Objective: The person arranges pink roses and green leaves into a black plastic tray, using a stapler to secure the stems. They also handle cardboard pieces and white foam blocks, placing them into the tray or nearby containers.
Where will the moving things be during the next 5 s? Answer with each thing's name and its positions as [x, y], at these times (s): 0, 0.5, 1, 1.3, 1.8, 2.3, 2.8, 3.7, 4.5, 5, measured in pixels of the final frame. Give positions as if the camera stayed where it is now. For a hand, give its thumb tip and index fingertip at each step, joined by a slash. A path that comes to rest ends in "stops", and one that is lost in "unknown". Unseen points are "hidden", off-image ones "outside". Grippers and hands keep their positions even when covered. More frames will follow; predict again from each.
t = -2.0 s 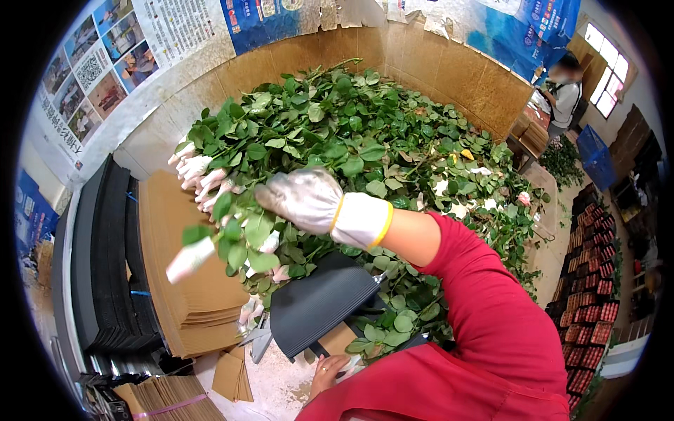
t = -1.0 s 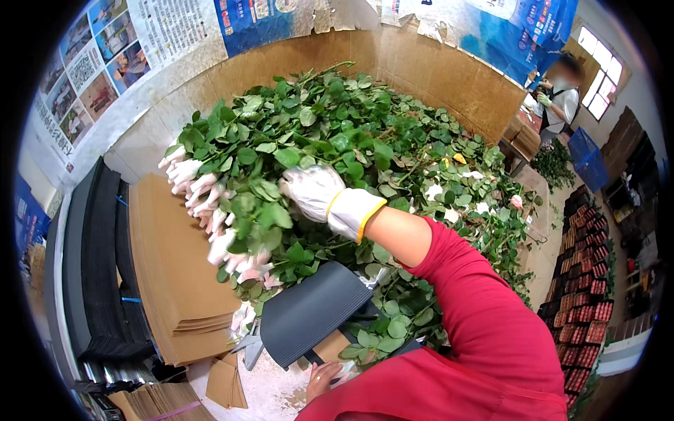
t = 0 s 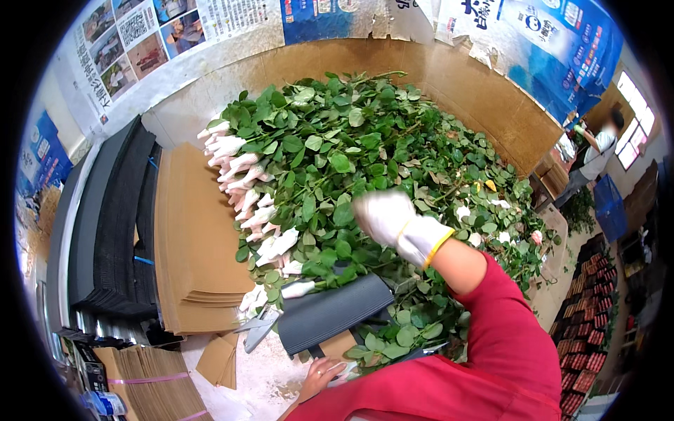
pink rose in white net sleeve: [348, 272] [324, 206] [329, 228] hidden hidden hidden hidden hidden hidden hidden
small bunch of sleeved pink roses: hidden hidden hidden hidden hidden hidden hidden hidden [327, 174] [303, 143]
left hand: [346, 382]/[344, 365] [347, 380]/[346, 365] [340, 380]/[341, 370] [335, 372]/[335, 360] [332, 376]/[331, 364] [343, 381]/[343, 366] [332, 374]/[334, 363] [344, 377]/[342, 360] [352, 377]/[355, 362] [356, 379]/[355, 361]
right hand: [375, 221]/[368, 216] [360, 195]/[354, 187] [333, 129]/[331, 124] [306, 131]/[307, 130] [285, 125]/[278, 112] [340, 161]/[331, 144] [341, 169]/[337, 164] [366, 154]/[359, 147] [365, 156]/[354, 145] [306, 127]/[302, 117]

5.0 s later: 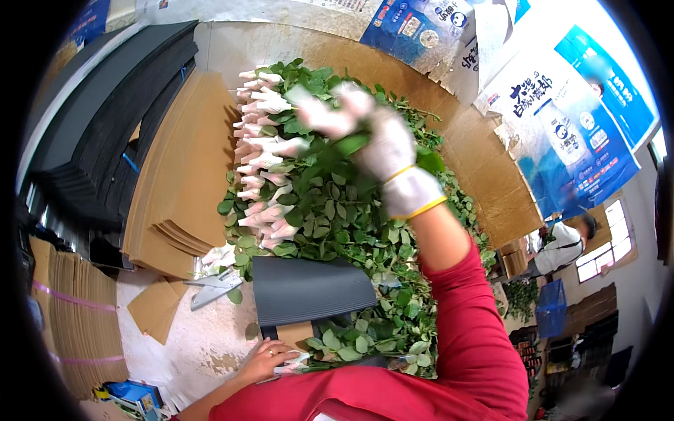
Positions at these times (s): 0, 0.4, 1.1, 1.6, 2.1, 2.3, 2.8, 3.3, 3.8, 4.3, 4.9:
small bunch of sleeved pink roses: [353, 132] [378, 127] [418, 103] [539, 238] [322, 339] [317, 325] [331, 357] [320, 333] [355, 334] stops
long-stemmed pink rose: hidden hidden hidden hidden hidden hidden hidden hidden hidden [379, 167] [391, 192]
white foam net sleeve: hidden hidden hidden hidden hidden hidden hidden hidden hidden [337, 145] [355, 169]
left hand: [292, 374]/[297, 356] [292, 374]/[293, 352] [290, 372]/[293, 351] [287, 369]/[283, 340] [292, 371]/[295, 349] [290, 365]/[293, 345] [260, 353]/[261, 331] [272, 355]/[274, 329] [284, 355]/[288, 340] [281, 353]/[283, 326] [280, 344]/[278, 316]
right hand: [355, 120]/[352, 110] [384, 112]/[401, 92] [432, 105]/[441, 94] [548, 239]/[548, 221] [327, 338]/[313, 330] [328, 326]/[317, 316] [322, 353]/[319, 342] [315, 331]/[306, 319] [328, 321]/[315, 308] [403, 181]/[399, 173] [403, 206]/[400, 194]

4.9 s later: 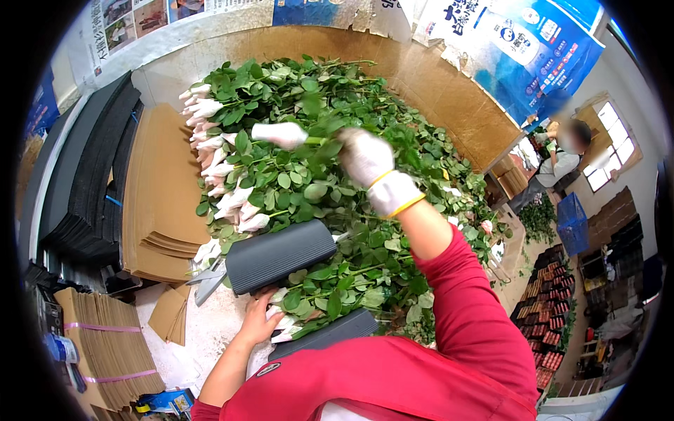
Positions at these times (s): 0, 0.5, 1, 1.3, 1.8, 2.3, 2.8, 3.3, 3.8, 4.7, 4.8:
long-stemmed pink rose: [326, 142] [408, 149] [312, 304] [315, 312] [377, 280] [315, 312] [316, 318] [313, 315] stops
white foam net sleeve: [279, 134] [321, 146] [329, 216] [334, 252] [341, 300] [294, 321] stops
left hand: [281, 316]/[273, 290] [279, 317]/[268, 291] [288, 313]/[278, 288] [292, 315]/[283, 290] [289, 316]/[281, 290] [281, 309]/[271, 302] [259, 304]/[261, 306] [229, 352]/[214, 345] [256, 348]/[250, 329] [282, 324]/[278, 316] [293, 330]/[288, 322]
right hand: [343, 151]/[337, 141] [431, 161]/[415, 146] [314, 306]/[298, 292] [328, 314]/[309, 301] [372, 283]/[359, 274] [324, 314]/[308, 305] [326, 315]/[313, 308] [322, 313]/[310, 306] [326, 313]/[312, 307] stops

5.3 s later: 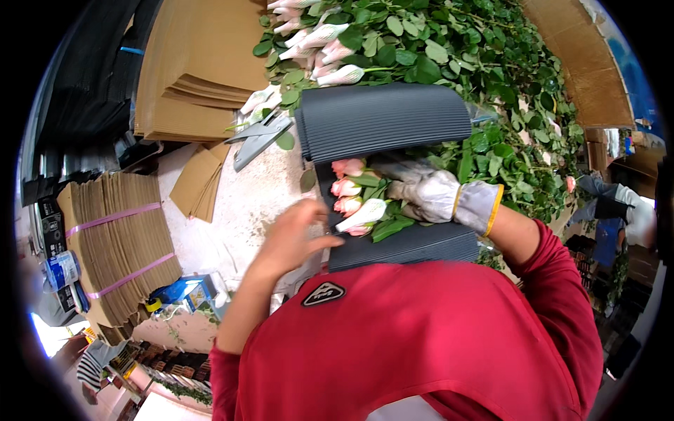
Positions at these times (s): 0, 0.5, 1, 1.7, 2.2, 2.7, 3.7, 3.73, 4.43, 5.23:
long-stemmed pink rose: [383, 206] [383, 211] [381, 196] [479, 165] [403, 210] [384, 203] [370, 161] [365, 166] [361, 167] [371, 162]
white foam net sleeve: [363, 215] [282, 238] [261, 234] stops
left hand: [334, 241]/[319, 216] [276, 233]/[274, 216] [356, 219]/[354, 188] [343, 233]/[341, 205] [356, 231]/[356, 204] [358, 232]/[354, 212] [356, 201]/[357, 176] [357, 201]/[355, 178] [356, 205]/[357, 180] [360, 218]/[355, 189]
right hand: [407, 205]/[390, 195] [402, 204]/[390, 195] [405, 193]/[396, 181] [475, 186]/[467, 162] [402, 207]/[395, 189] [378, 207]/[372, 189] [401, 164]/[403, 157] [395, 161]/[396, 154] [382, 164]/[372, 149] [422, 222]/[414, 214]

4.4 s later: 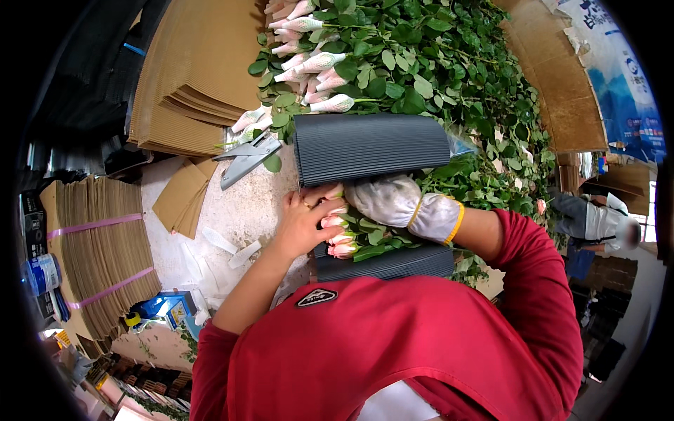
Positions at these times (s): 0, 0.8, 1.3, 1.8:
left hand: [338, 228]/[340, 204] [341, 241]/[339, 213] [338, 245]/[339, 216] [295, 225]/[297, 216]
right hand: [364, 190]/[356, 176] [404, 245]/[397, 238] [360, 241]/[368, 234] [471, 104]/[448, 87]

